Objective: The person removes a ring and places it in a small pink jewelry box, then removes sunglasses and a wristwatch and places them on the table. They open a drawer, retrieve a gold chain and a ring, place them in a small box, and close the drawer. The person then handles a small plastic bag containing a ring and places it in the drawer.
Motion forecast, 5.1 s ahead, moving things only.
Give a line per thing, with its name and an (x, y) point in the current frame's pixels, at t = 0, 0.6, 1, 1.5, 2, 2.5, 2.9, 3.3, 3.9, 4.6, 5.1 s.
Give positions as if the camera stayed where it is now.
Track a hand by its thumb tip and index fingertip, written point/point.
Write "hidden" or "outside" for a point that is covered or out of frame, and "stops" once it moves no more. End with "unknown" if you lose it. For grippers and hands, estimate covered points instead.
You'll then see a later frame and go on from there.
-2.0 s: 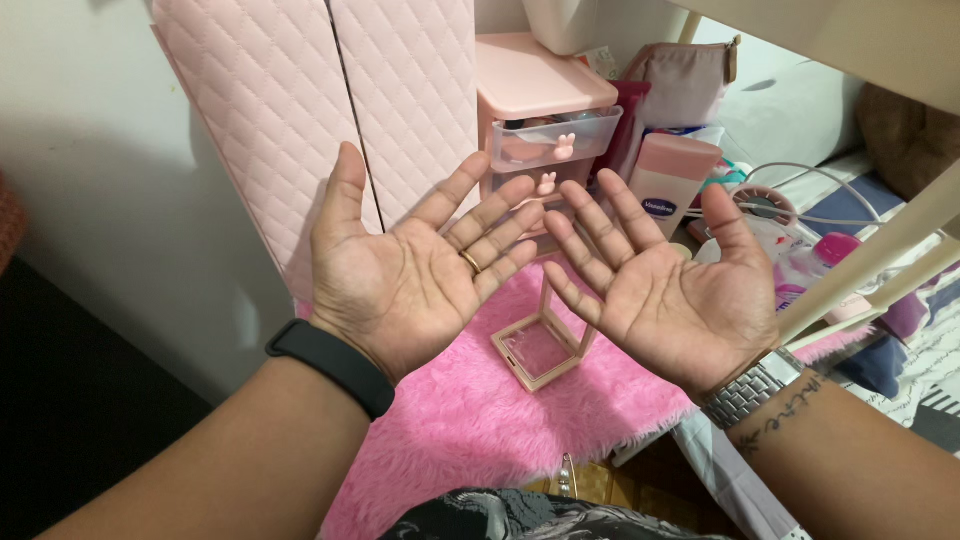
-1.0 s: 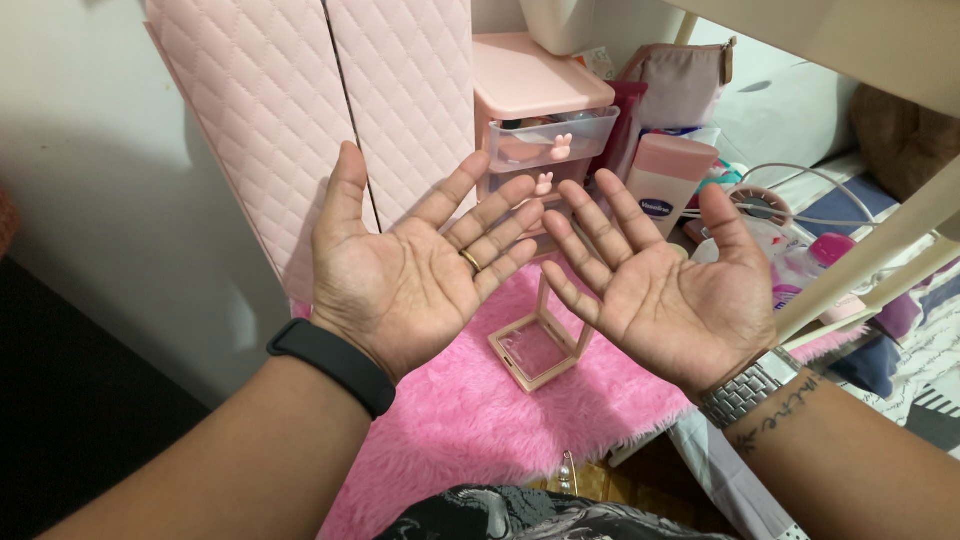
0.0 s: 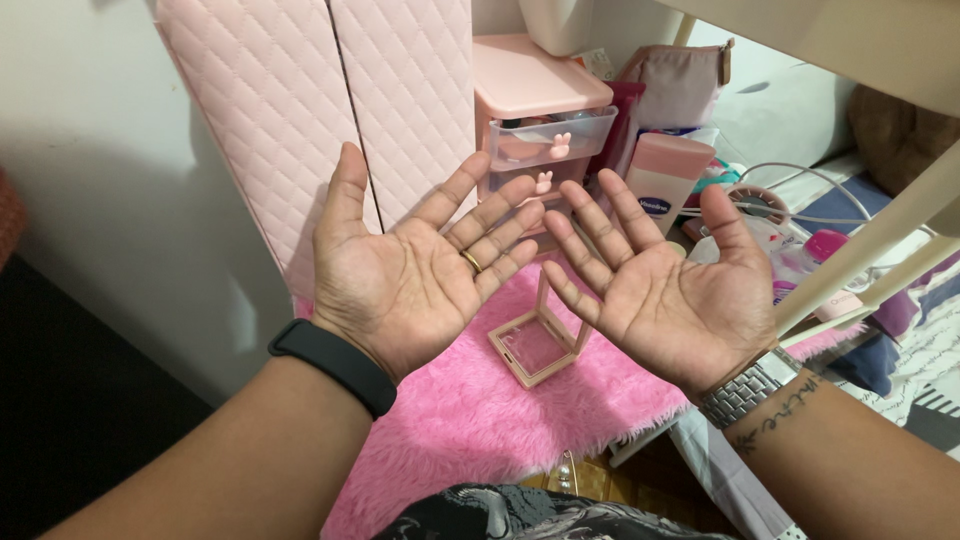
thin gold chain necklace: hidden hidden hidden hidden hidden hidden hidden outside (444, 403) (503, 277) (503, 299)
silver metal wristwatch: (749, 390) (777, 368) (716, 395) (643, 378) (411, 380) (201, 442) (196, 434) (294, 398) (669, 358) (749, 307) (753, 316)
left hand: (336, 147)/(492, 160) (480, 149)/(508, 158) (485, 280)/(505, 273) (359, 302)/(381, 290) outside outside outside outside (372, 178)/(407, 173) (499, 267)/(515, 288) (492, 250)/(542, 283)
right hand: (715, 179)/(599, 166) (616, 206)/(591, 181) (552, 269)/(523, 259) (542, 165)/(415, 208) (161, 227)/(9, 386) outside outside outside (437, 279)/(440, 335) (511, 272)/(498, 289) (543, 236)/(512, 258)

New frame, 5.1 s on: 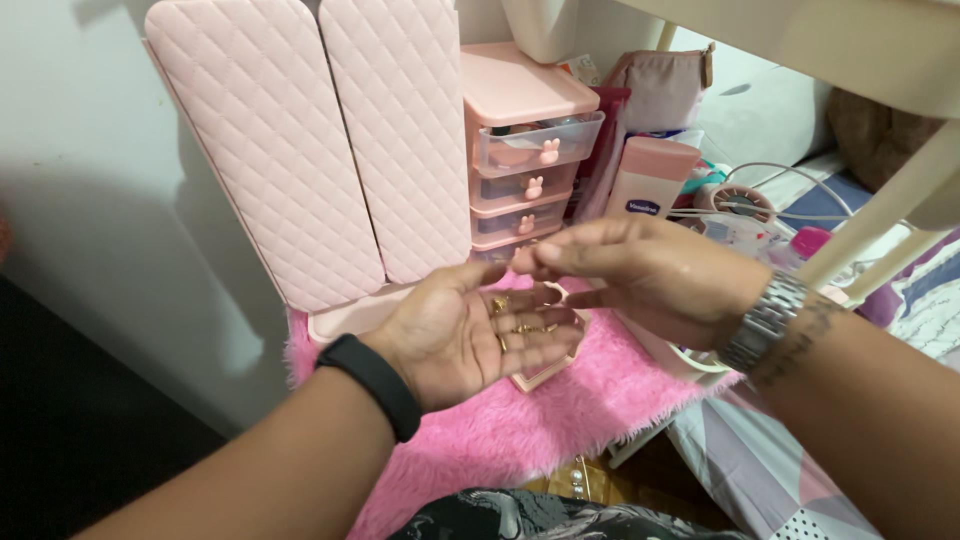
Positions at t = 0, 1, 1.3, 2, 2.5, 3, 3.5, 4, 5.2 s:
small pink jewelry box with clear lid: (543, 364) (543, 364) (543, 364) (543, 364) (543, 364) (543, 364) (543, 364) (543, 364) (550, 323)
thin gold chain necklace: (513, 312) (523, 244) (479, 233) (540, 328) (511, 318) (519, 310) (496, 312) (484, 305) (531, 345)
silver metal wristwatch: (763, 322) (897, 361) (808, 408) (879, 363) (914, 311) (919, 332) (820, 267) (751, 377) (725, 405)
left hand: (499, 263)/(550, 294) (450, 231)/(479, 235) (427, 187)/(488, 216) (396, 215)/(414, 215) (375, 160)/(391, 160) (375, 166)/(388, 164) (490, 236)/(497, 221) (528, 225)/(528, 226) (534, 320)/(545, 315)
right hand: (552, 250)/(521, 271) (650, 248)/(625, 272) (621, 269)/(593, 278) (665, 232)/(634, 258) (689, 227)/(665, 252) (695, 202)/(668, 238) (550, 247)/(577, 269) (576, 309)/(585, 295) (586, 344)/(585, 342)

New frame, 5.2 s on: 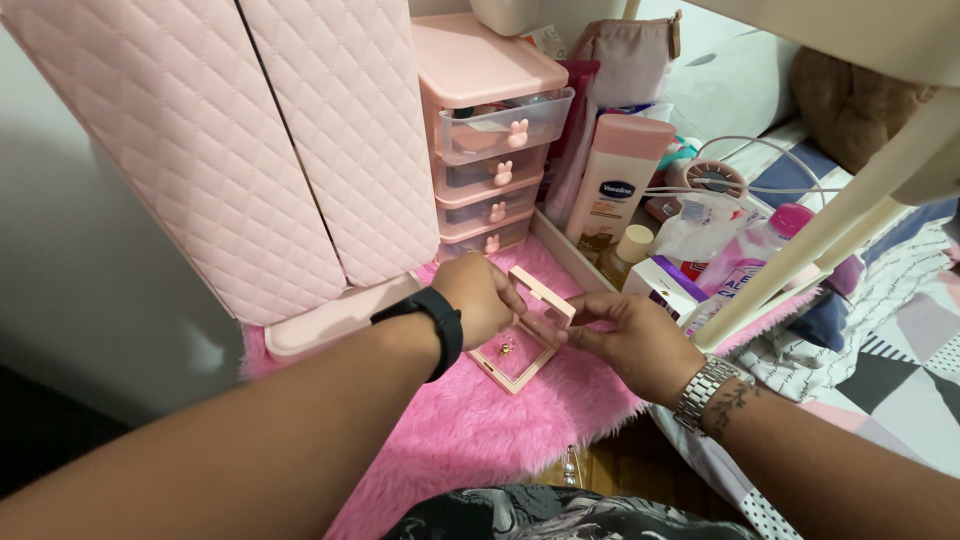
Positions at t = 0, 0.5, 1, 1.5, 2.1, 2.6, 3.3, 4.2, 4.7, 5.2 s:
small pink jewelry box with clear lid: (522, 333) (521, 332) (531, 325) (522, 329) (505, 343) (514, 345) (532, 299) (500, 299) (504, 309) (500, 294)
thin gold chain necklace: (506, 345) (509, 340) (521, 336) (510, 342) (510, 342) (516, 345) (524, 316) (498, 315) (501, 307) (502, 287)
silver metal wristwatch: (703, 395) (703, 394) (702, 392) (702, 401) (682, 434) (660, 430) (726, 366) (722, 350) (735, 346) (737, 377)
left hand: (508, 318)/(519, 312) (500, 321)/(515, 311) (507, 348)/(502, 346) (487, 324)/(491, 330) (473, 294)/(463, 343) (460, 359)/(452, 354) (486, 331)/(488, 342) (458, 289)/(459, 283) (465, 233)/(486, 276) (473, 279)/(496, 294)
right hand: (562, 341)/(561, 338) (562, 339)/(559, 335) (561, 338)/(555, 329) (557, 331)/(569, 297) (528, 389)/(525, 367) (514, 404)/(549, 321) (591, 258)/(554, 287) (558, 240)/(533, 265) (554, 278)/(521, 265) (547, 274)/(523, 307)

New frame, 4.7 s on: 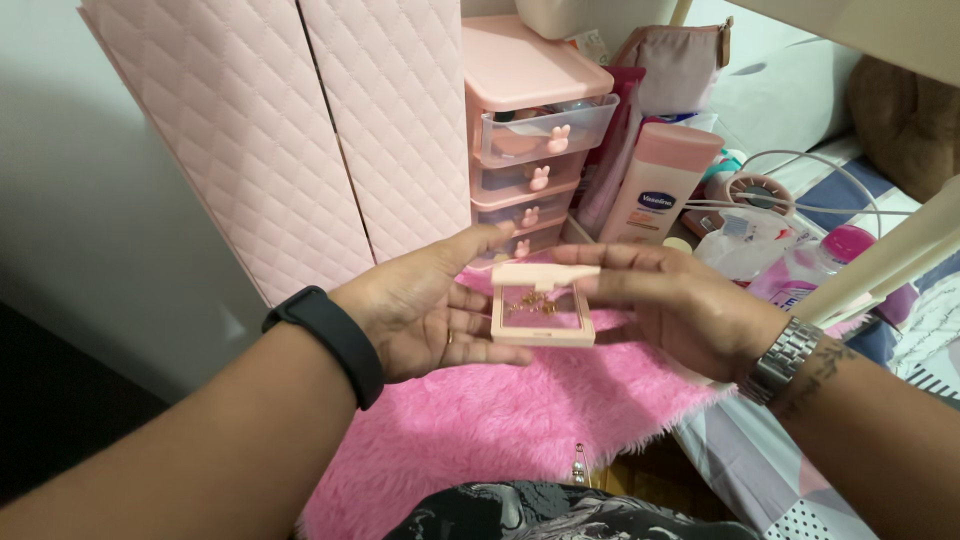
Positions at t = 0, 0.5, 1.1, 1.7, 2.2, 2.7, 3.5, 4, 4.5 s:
small pink jewelry box with clear lid: (543, 306) (540, 290) (548, 297) (566, 282) (560, 250) (589, 64) (560, 48) (551, 43) (534, 46)
thin gold chain necklace: (537, 305) (539, 284) (545, 290) (565, 274) (557, 242) (588, 62) (556, 41) (544, 38) (528, 41)
silver metal wristwatch: (780, 360) (780, 392) (784, 390) (796, 371) (800, 348) (831, 214) (774, 189) (761, 181) (766, 207)
left hand: (506, 228)/(522, 272) (509, 275)/(530, 292) (526, 302)/(533, 308) (531, 312)/(535, 289) (527, 279)/(533, 262) (557, 104)/(561, 92) (549, 125)/(552, 63) (535, 121)/(537, 66) (537, 129)/(536, 92)
right hand: (592, 279)/(557, 264) (586, 274)/(557, 305) (581, 300)/(571, 345) (594, 279)/(583, 318) (594, 244)/(593, 286) (659, 69)/(642, 79) (640, 98)/(614, 51) (632, 111)/(590, 43) (624, 113)/(613, 33)

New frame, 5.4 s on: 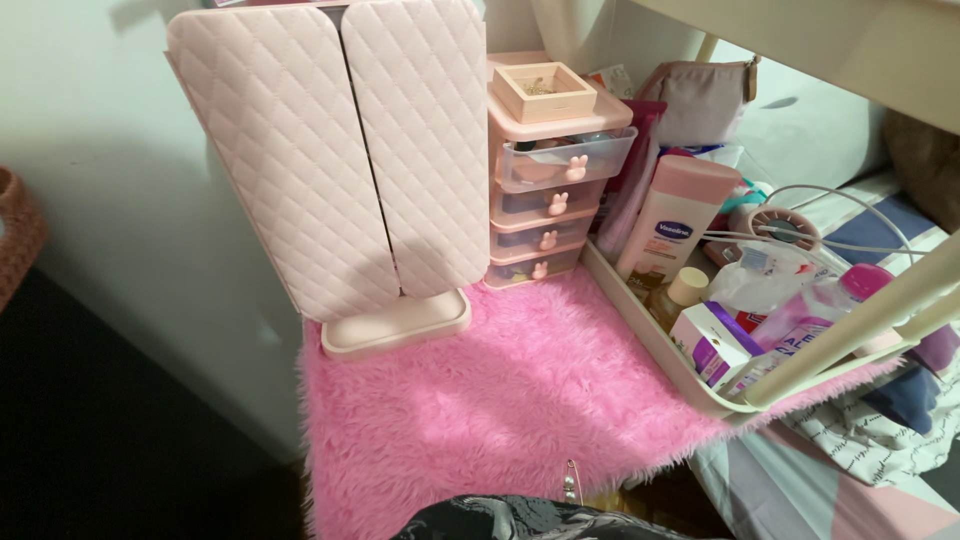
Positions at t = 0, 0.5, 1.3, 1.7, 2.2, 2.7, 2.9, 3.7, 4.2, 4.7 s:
black sunglasses: hidden hidden (566, 323) (574, 337) (572, 339) (586, 327) (579, 332) (583, 336) (614, 381) (614, 381)
silver metal wristwatch: hidden hidden (817, 434) (831, 418) (851, 430) (768, 442) (735, 441) (753, 429) (750, 379) (678, 352)
left hand: (516, 44)/(529, 108) (500, 189)/(497, 233) (512, 296)/(505, 310) (500, 297)/(490, 315) (488, 283)/(476, 300) (481, 292)/(485, 307) (481, 304)/(485, 317) (497, 297)/(499, 316) (624, 346)/(615, 340) (671, 361)/(683, 332)
right hand: (763, 180)/(714, 186) (764, 191)/(697, 227) (621, 295)/(604, 326) (630, 309)/(635, 336) (627, 316)/(619, 355) (592, 346)/(617, 385) (604, 353)/(613, 370) (592, 349)/(597, 330) (609, 251)/(600, 267) (564, 257)/(558, 278)

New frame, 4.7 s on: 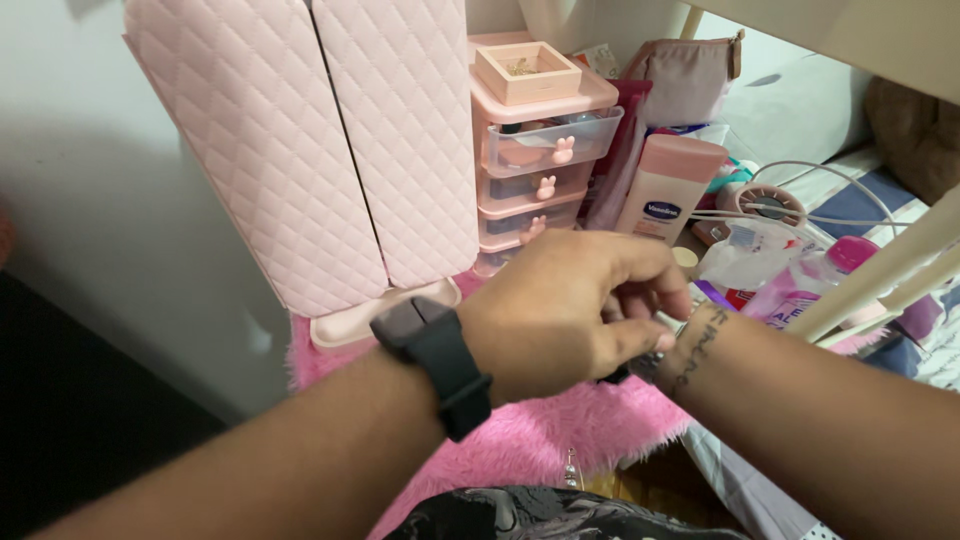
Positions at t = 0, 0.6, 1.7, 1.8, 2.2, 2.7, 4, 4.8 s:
silver metal wristwatch: (667, 333) (667, 326) (644, 338) (645, 347) (645, 349) (645, 366) (563, 265) (567, 254)
left hand: (661, 342)/(672, 312) (638, 350)/(645, 318) (654, 318)/(676, 284) (662, 320)/(676, 293) (660, 333)/(665, 310) (648, 330)/(681, 307) (528, 229)/(556, 207) (536, 220)/(553, 200)
right hand: (550, 240)/(545, 262) (558, 231)/(541, 245) (557, 237)/(516, 238) (549, 240)/(512, 240) (549, 243)/(524, 245) (530, 250)/(519, 254) (590, 255)/(554, 282) (603, 293)/(586, 298)

